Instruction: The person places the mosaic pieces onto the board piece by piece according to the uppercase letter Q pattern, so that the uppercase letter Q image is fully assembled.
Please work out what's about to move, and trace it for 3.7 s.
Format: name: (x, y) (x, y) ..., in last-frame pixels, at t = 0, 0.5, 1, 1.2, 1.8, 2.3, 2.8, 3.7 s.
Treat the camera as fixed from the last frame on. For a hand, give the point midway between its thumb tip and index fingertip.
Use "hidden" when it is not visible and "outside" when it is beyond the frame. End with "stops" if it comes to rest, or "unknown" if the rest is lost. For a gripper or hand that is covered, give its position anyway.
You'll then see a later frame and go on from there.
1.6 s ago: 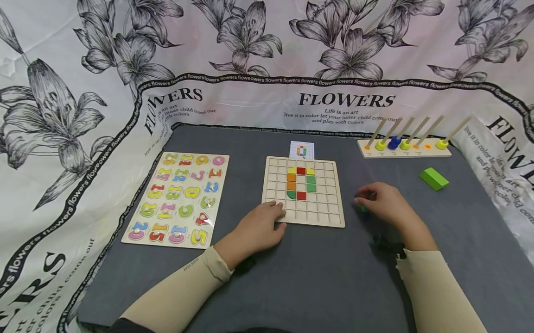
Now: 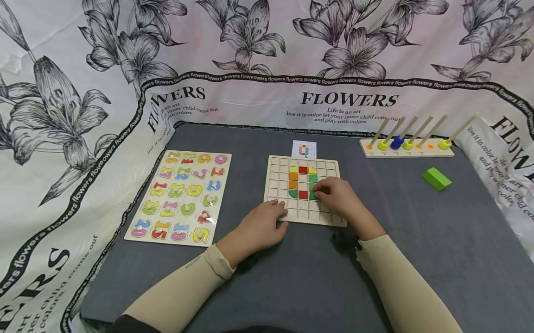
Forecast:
dark purple mosaic piece: hidden (369, 216) (369, 216) (369, 216) (367, 216) (335, 204) hidden hidden
right hand: (317, 193) (317, 193) (350, 188) (359, 203) (370, 217) (339, 207) (315, 206) unknown

